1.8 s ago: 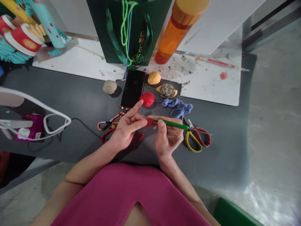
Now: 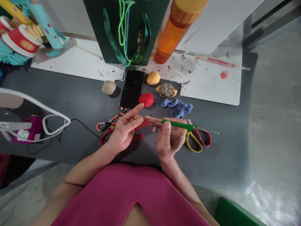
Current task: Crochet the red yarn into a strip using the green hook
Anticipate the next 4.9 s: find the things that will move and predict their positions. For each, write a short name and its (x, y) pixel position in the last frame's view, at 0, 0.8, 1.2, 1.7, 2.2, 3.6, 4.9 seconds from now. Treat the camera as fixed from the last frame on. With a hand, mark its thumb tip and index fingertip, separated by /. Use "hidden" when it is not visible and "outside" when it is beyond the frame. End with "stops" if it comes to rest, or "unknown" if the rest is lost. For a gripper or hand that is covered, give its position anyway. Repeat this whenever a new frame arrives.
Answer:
green-handled crochet hook: (178, 125) (164, 132) (172, 127) (171, 117) (162, 124) (161, 131) (171, 132)
left hand: (144, 118)/(143, 106) (148, 122)/(143, 104) (146, 121)/(144, 102) (146, 122)/(147, 106) (150, 125)/(142, 100) (149, 123)/(138, 96) (144, 120)/(140, 97)
right hand: (164, 122)/(161, 121) (150, 125)/(149, 124) (158, 122)/(156, 121) (165, 116)/(159, 119) (150, 121)/(150, 121) (148, 122)/(148, 121) (154, 126)/(151, 124)

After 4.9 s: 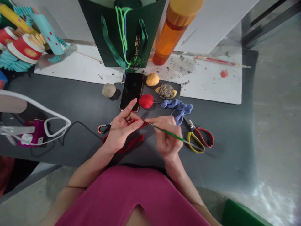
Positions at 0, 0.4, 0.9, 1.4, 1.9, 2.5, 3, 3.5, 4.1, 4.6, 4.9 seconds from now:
green-handled crochet hook: (170, 134) (176, 128) (169, 124) (173, 127) (176, 118) (165, 133) (178, 124) (171, 122) (173, 126) (164, 123) (162, 125)
left hand: (144, 122)/(139, 99) (145, 122)/(146, 108) (148, 125)/(146, 106) (147, 124)/(145, 104) (146, 123)/(146, 109) (148, 123)/(146, 108) (145, 121)/(145, 109) (148, 125)/(147, 109) (147, 124)/(141, 100) (149, 128)/(147, 107) (150, 128)/(143, 101)
right hand: (154, 127)/(151, 126) (160, 124)/(158, 122) (156, 123)/(155, 121) (158, 123)/(156, 121) (168, 117)/(163, 119) (150, 126)/(148, 125) (167, 122)/(164, 122) (162, 122)/(158, 121) (159, 123)/(157, 122) (158, 121)/(154, 122) (150, 122)/(148, 122)

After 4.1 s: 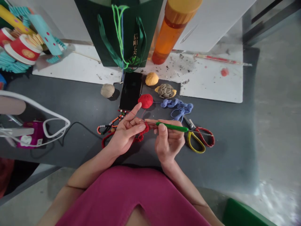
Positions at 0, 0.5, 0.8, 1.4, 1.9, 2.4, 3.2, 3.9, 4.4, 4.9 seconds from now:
green-handled crochet hook: (172, 127) (163, 123) (162, 126) (165, 121) (165, 121) (165, 123) (168, 117) (175, 119) (164, 137) (171, 117)
left hand: (146, 125)/(140, 100) (149, 128)/(146, 107) (150, 129)/(142, 101) (150, 127)/(146, 104) (148, 126)/(138, 99) (147, 125)/(143, 103) (145, 126)/(136, 98) (144, 125)/(137, 98) (145, 125)/(143, 105) (146, 126)/(145, 104)
right hand: (158, 124)/(157, 123) (158, 121)/(154, 122) (149, 123)/(148, 122) (154, 118)/(152, 117) (153, 120)/(151, 119) (155, 122)/(155, 122) (162, 118)/(156, 120) (165, 120)/(161, 120) (148, 128)/(146, 126) (164, 119)/(159, 119)

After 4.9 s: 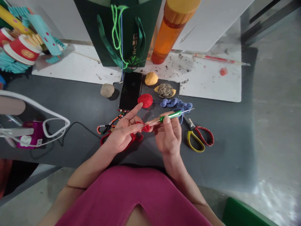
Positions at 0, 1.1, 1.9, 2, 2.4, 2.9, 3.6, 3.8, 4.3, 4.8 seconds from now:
green-handled crochet hook: (171, 116) (176, 120) (164, 130) (168, 126) (169, 115) (160, 122) (164, 118) stops
left hand: (145, 125)/(145, 103) (145, 123)/(144, 107) (146, 123)/(143, 102) (146, 123)/(143, 104) (145, 125)/(148, 112) (148, 124)/(144, 108) (145, 121)/(146, 109) (143, 119)/(147, 109) (147, 125)/(145, 107) (147, 125)/(145, 106)
right hand: (163, 118)/(158, 118) (167, 119)/(162, 120) (151, 124)/(148, 124) (155, 123)/(152, 121) (163, 115)/(156, 118) (146, 122)/(146, 120) (151, 119)/(152, 118) (152, 119)/(152, 117) (152, 120)/(153, 118) (153, 120)/(151, 120)

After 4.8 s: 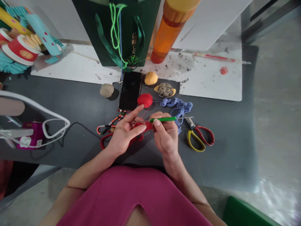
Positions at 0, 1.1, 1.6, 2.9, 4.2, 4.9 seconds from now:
green-handled crochet hook: (163, 119) (165, 120) (176, 120) (162, 134) (166, 124) (172, 125)
right hand: (153, 120)/(151, 120) (155, 120)/(154, 120) (164, 120)/(159, 120) (147, 126)/(147, 125) (155, 122)/(153, 121) (159, 123)/(156, 121)

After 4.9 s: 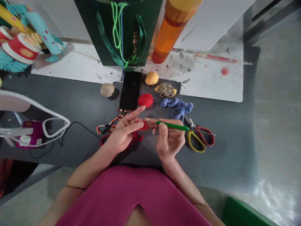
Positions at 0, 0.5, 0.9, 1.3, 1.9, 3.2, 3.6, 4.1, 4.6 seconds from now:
green-handled crochet hook: (173, 126) (162, 121) (168, 118) (169, 122) (169, 117) (172, 119) (161, 137) (174, 117) (162, 122)
left hand: (144, 123)/(145, 107) (148, 127)/(146, 110) (146, 124)/(143, 105) (146, 125)/(138, 99) (146, 124)/(142, 101) (146, 126)/(145, 106) (145, 122)/(144, 107) (145, 126)/(146, 109) (148, 125)/(144, 106)
right hand: (160, 123)/(157, 122) (156, 120)/(152, 120) (159, 118)/(156, 119) (157, 121)/(154, 120) (161, 118)/(157, 120) (162, 119)/(158, 120) (147, 126)/(145, 126) (166, 118)/(160, 118) (151, 121)/(148, 120)

